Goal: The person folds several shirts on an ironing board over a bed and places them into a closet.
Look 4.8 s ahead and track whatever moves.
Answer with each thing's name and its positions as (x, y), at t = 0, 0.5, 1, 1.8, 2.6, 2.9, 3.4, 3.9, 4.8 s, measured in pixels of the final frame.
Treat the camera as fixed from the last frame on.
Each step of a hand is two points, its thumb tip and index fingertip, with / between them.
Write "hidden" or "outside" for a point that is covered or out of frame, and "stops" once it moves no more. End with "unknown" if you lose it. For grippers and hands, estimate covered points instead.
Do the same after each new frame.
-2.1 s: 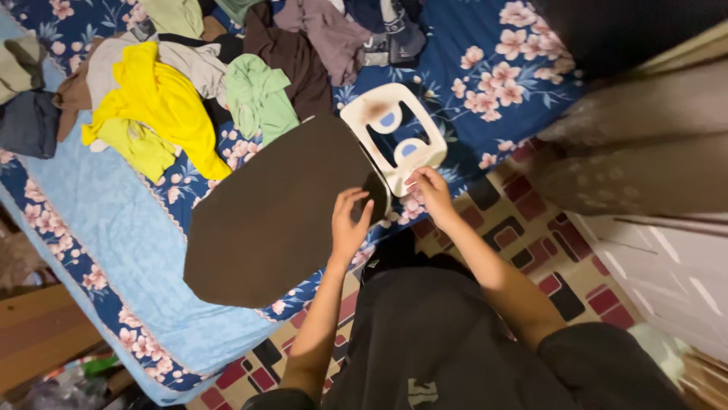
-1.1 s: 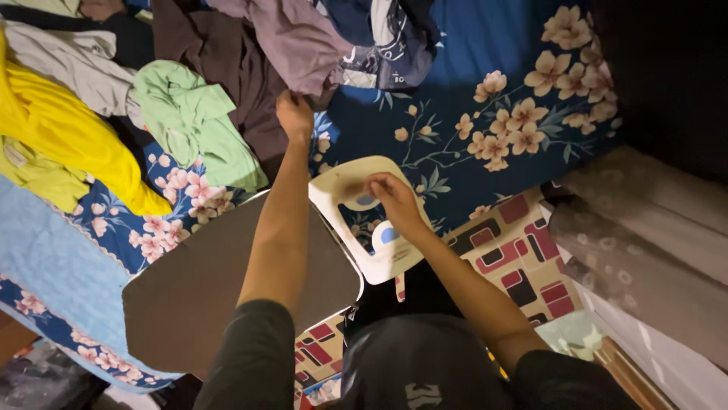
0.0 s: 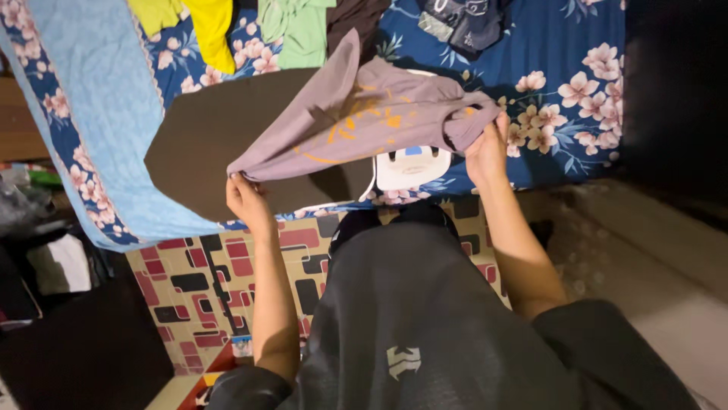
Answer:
mauve T-shirt with orange print: (364, 116) (366, 143) (345, 192) (329, 197) (319, 204) (306, 207) (270, 220) (296, 215) (321, 225)
left hand: (239, 174)/(254, 180) (284, 205)/(288, 190) (286, 240)/(281, 230) (260, 242)/(266, 230) (287, 243)/(291, 226) (237, 254)/(237, 243) (294, 253)/(295, 214) (248, 254)/(233, 244) (215, 271)/(201, 259)
right hand: (485, 118)/(489, 104) (358, 208)/(349, 181) (319, 240)/(320, 233) (331, 233)/(313, 213) (301, 236)/(295, 194) (351, 204)/(347, 190) (294, 250)/(288, 230) (361, 204)/(357, 194) (391, 209)/(383, 192)

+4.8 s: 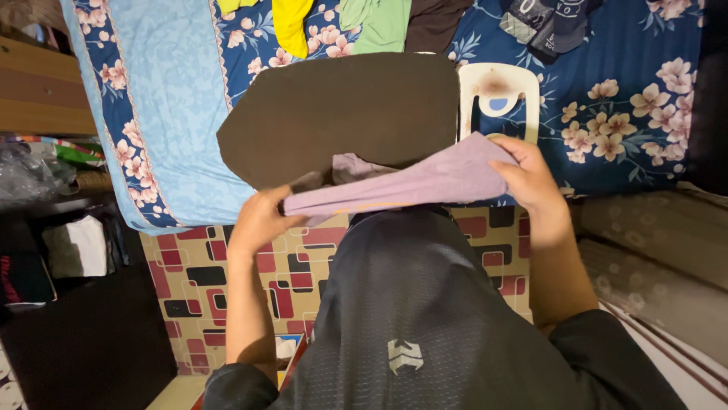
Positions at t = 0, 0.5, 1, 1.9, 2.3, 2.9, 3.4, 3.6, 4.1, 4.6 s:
mauve T-shirt with orange print: (404, 182) (350, 58) (414, 33) (382, 119) (376, 121) (393, 91) (394, 96) (398, 94) (396, 20) (390, 83)
left hand: (299, 215)/(287, 201) (105, 29)/(89, 11) (227, 75)/(233, 51) (279, 180)/(274, 182) (260, 191)/(258, 196) (259, 96)/(238, 102) (298, 135)/(284, 138) (291, 131)/(284, 138) outside (228, 150)/(230, 158)

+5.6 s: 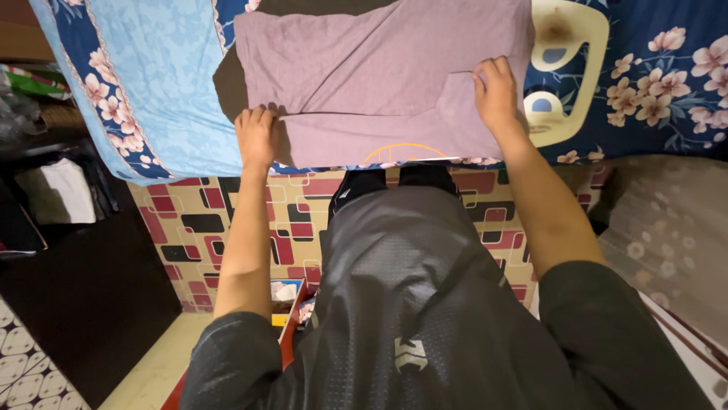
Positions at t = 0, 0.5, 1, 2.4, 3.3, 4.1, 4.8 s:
mauve T-shirt with orange print: (381, 91) (382, 82) (377, 70) (398, 128) (390, 119) (373, 107) (362, 110)
left hand: (280, 120)/(277, 114) (272, 44)/(269, 12) (238, 25)/(242, 17) (295, 153)/(297, 141) (319, 163)/(308, 156) (268, 156)/(273, 158) (291, 165)/(283, 163)
right hand: (473, 78)/(477, 69) (435, 59)/(434, 26) (450, 19)/outside (487, 143)/(497, 144) (507, 150)/(525, 147) (266, 101)/(261, 74) (295, 70)/(291, 65)

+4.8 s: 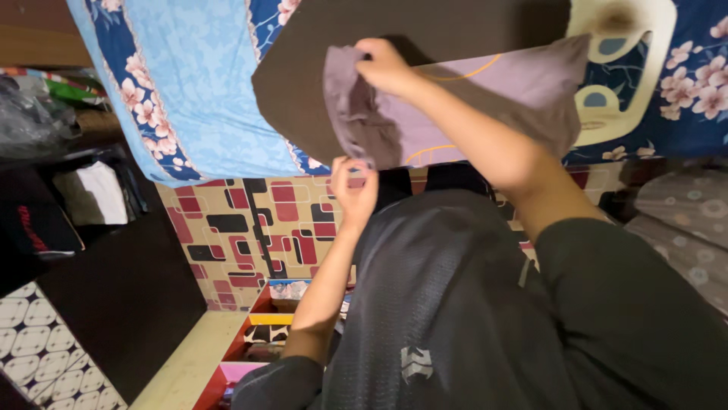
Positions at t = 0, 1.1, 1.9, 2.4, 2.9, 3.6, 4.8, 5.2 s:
mauve T-shirt with orange print: (438, 108) (542, 111) (644, 118) outside (689, 181) (329, 218) outside outside
left hand: (365, 166)/(359, 165) (537, 173)/(529, 152) (650, 190)/(648, 179) (694, 239)/(682, 226) (647, 173)/(636, 141) (323, 275)/(310, 261) outside outside
right hand: (362, 65)/(357, 61) (594, 92)/(638, 67) (614, 134)/(595, 119) outside outside/(661, 136) (407, 193)/(362, 171) (38, 369)/(23, 367) outside

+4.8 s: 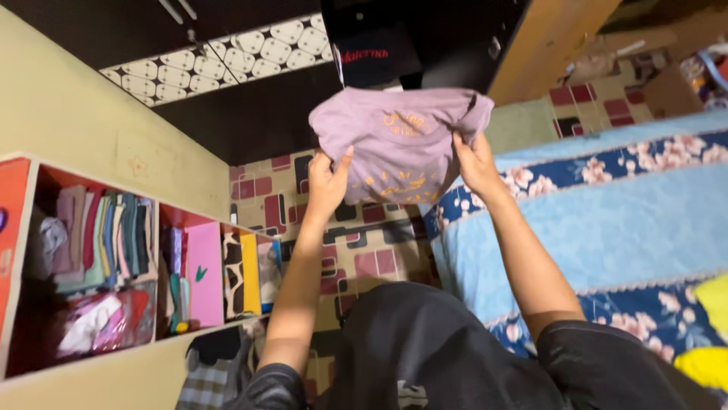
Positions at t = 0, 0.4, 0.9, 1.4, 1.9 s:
mauve T-shirt with orange print: (398, 146) outside outside outside outside
left hand: (352, 149)/(349, 144) outside outside outside outside
right hand: (457, 134)/(454, 117) outside outside outside outside

